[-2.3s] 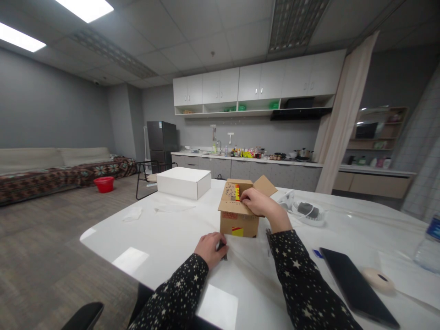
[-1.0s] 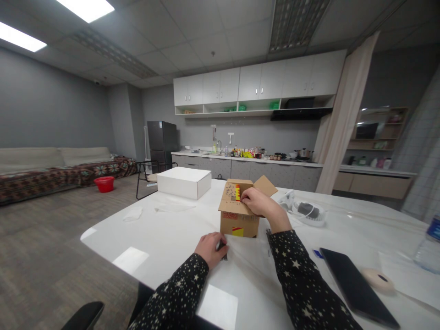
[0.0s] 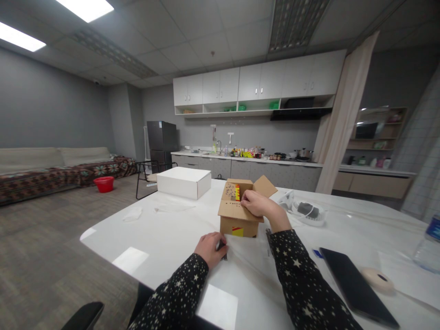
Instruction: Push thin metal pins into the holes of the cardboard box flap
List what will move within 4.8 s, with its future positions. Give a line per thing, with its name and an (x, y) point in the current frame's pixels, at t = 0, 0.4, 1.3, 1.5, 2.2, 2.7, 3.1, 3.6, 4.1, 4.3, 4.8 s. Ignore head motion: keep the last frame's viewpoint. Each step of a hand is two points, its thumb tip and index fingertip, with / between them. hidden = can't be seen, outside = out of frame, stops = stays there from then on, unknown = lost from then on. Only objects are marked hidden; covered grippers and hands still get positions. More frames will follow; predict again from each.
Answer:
thin metal pin: (243, 201) (243, 201) (242, 201) (243, 201) (242, 200) (242, 198) (242, 197) (242, 195) (242, 193) stops
right hand: (243, 202)/(243, 203) (243, 200)/(243, 203) (242, 202)/(243, 204) (242, 201)/(243, 204) (243, 202)/(243, 202) (241, 199)/(244, 200) (243, 197)/(243, 199) (244, 193)/(244, 196) (243, 191)/(243, 192) stops

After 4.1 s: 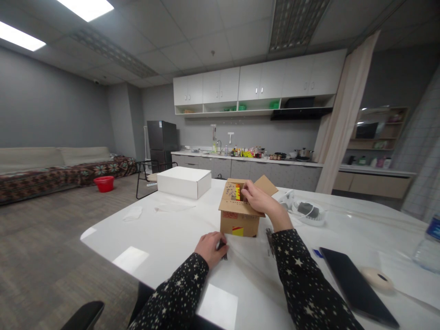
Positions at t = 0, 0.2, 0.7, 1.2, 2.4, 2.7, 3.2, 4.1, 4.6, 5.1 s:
thin metal pin: (243, 192) (242, 191) (241, 191) (242, 191) (243, 189) (242, 189) (239, 190) (233, 199) (229, 204) (227, 235)
right hand: (243, 190)/(243, 192) (242, 190)/(242, 191) (241, 190)/(241, 192) (242, 190)/(242, 193) (244, 186)/(245, 189) (242, 185)/(244, 189) (240, 186)/(240, 188) (236, 197)/(233, 199) (232, 203)/(228, 205) (230, 235)/(229, 241)

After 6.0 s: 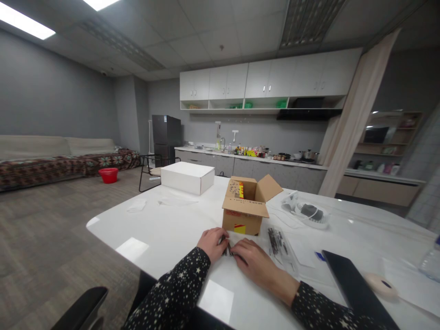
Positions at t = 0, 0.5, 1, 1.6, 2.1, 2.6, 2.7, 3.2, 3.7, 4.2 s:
thin metal pin: hidden hidden hidden hidden hidden hidden hidden (230, 249) (250, 211) (255, 198)
right hand: (237, 256)/(230, 258) (236, 256)/(229, 258) (236, 257)/(229, 259) (235, 258)/(230, 261) (235, 259)/(229, 261) (234, 259)/(228, 260) (235, 258)/(228, 260) (235, 254)/(230, 257) (252, 211)/(249, 214) (256, 200)/(255, 199)

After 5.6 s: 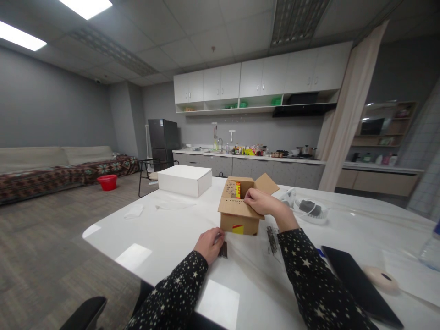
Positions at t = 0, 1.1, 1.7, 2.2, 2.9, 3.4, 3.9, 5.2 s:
thin metal pin: (246, 199) (245, 199) (244, 200) (243, 196) (246, 194) (247, 191) (248, 189) (229, 252)
right hand: (246, 199)/(247, 203) (245, 197)/(247, 202) (246, 200)/(247, 201) (244, 196)/(247, 198) (246, 191)/(247, 195) (247, 188)/(247, 191) (247, 186)/(247, 188) (233, 256)/(232, 264)

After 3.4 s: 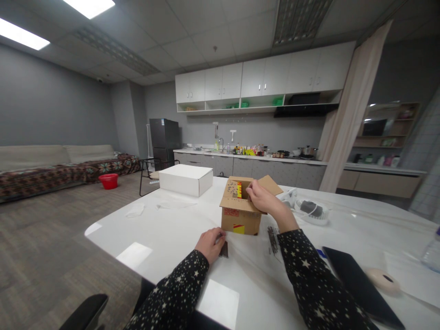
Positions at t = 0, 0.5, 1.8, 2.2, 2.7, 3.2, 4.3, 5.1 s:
thin metal pin: (248, 191) (249, 189) (230, 251) (229, 253) hidden hidden hidden hidden
thin metal pin: hidden hidden hidden hidden hidden (227, 255) (227, 252) (246, 201)
left hand: (221, 239)/(225, 238) (222, 238)/(225, 238) (221, 238)/(224, 238) (220, 238)/(224, 238) (207, 227)/(210, 225) (181, 216)/(178, 222) (179, 222)/(177, 226) (179, 223)/(177, 228)
right hand: (248, 188)/(249, 191) (249, 186)/(249, 188) (235, 255)/(234, 263) (233, 260)/(229, 264) (232, 263)/(225, 261) (232, 262)/(226, 261) (231, 256)/(225, 256) (247, 201)/(246, 201)

